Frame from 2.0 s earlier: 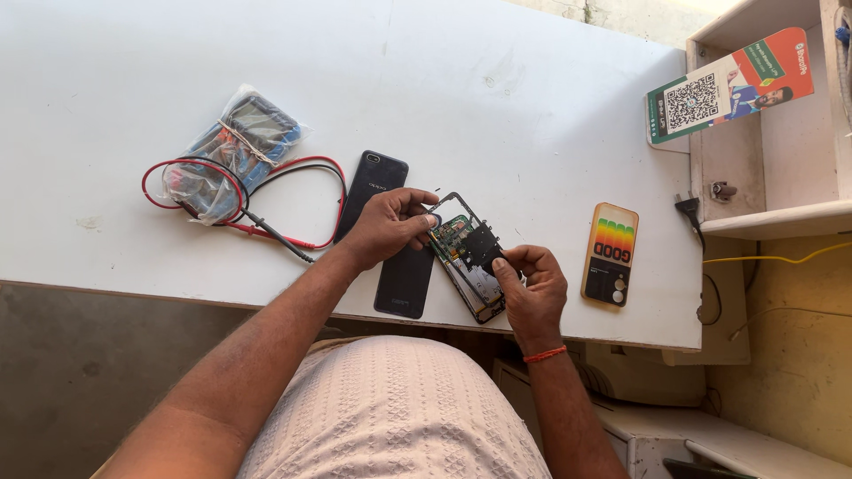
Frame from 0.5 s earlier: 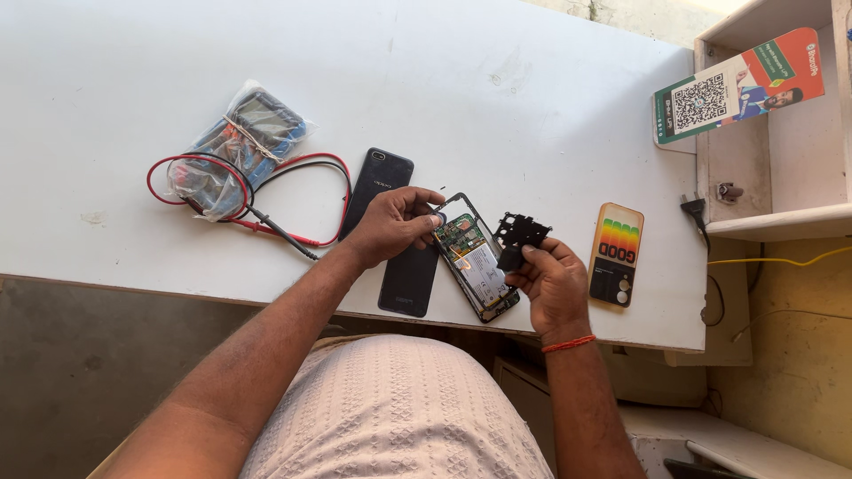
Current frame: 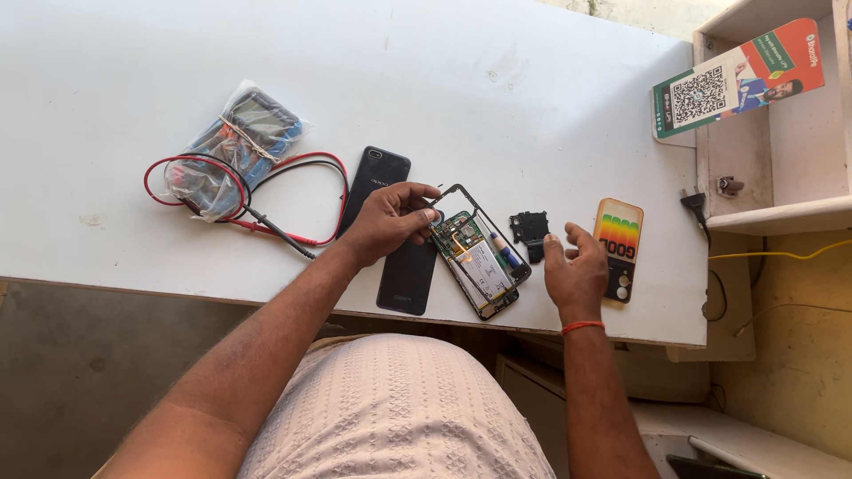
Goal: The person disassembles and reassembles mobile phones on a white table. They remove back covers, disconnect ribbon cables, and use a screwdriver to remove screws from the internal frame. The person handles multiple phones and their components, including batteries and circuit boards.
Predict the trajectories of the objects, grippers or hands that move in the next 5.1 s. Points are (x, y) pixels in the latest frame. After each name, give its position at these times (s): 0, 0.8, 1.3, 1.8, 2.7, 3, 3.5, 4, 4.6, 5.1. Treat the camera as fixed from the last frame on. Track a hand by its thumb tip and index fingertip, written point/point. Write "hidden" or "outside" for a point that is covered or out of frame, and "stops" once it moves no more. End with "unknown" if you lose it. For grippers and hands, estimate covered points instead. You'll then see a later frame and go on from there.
black phone mid-frame: (479, 247) (570, 213) (553, 223) stops
white phone battery: (483, 270) (483, 270) (483, 270) (483, 270) (475, 276) (508, 270) (551, 247) stops
small blue-handled screwdriver: (505, 250) (505, 250) (501, 247) (510, 242) (499, 218) stops
left hand: (432, 213)/(439, 197) (425, 202)/(431, 190) (422, 203)/(429, 190) (420, 203)/(429, 190) (439, 228)/(443, 211) (439, 227)/(443, 210) (428, 211)/(439, 195) (431, 206)/(442, 190) stops
right hand: (551, 234)/(560, 228) (565, 248)/(575, 238) (507, 259)/(515, 255) (502, 265)/(509, 255) (498, 262)/(505, 266) (534, 262)/(536, 266) (564, 249)/(573, 244) (464, 260)/(455, 244) (455, 255)/(456, 252) (458, 256)/(454, 253)

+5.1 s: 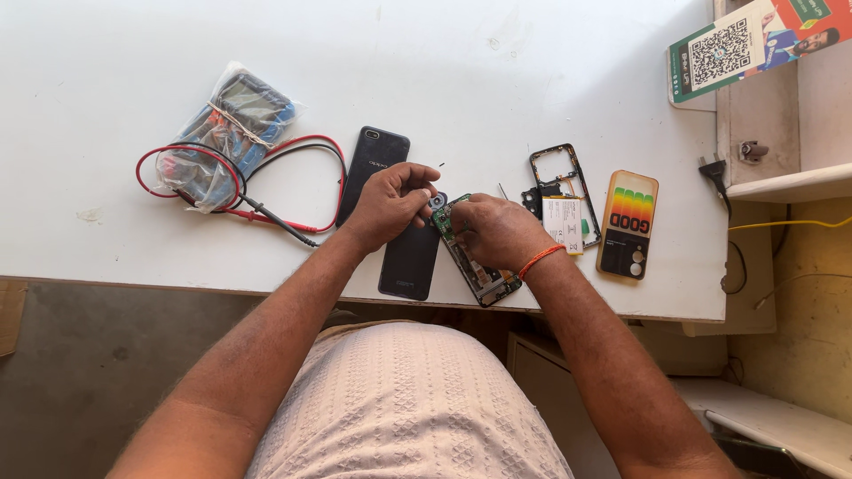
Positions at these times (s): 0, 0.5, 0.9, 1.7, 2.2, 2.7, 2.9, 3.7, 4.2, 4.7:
left hand: (436, 185)/(445, 170) (435, 186)/(444, 173) (430, 192)/(440, 178) (456, 240)/(450, 210) (467, 236)/(459, 222) (468, 237)/(462, 222) (467, 238)/(461, 225) (471, 234)/(463, 226) (470, 236)/(460, 230) (468, 236)/(461, 223)
right hand: (465, 238)/(461, 235) (462, 238)/(461, 238) (463, 238)/(467, 235) (471, 234)/(477, 232) (483, 228)/(487, 229) (486, 238)/(487, 231) (484, 238)/(484, 230) (486, 241)/(485, 228) (485, 244)/(485, 226) (488, 240)/(485, 236)

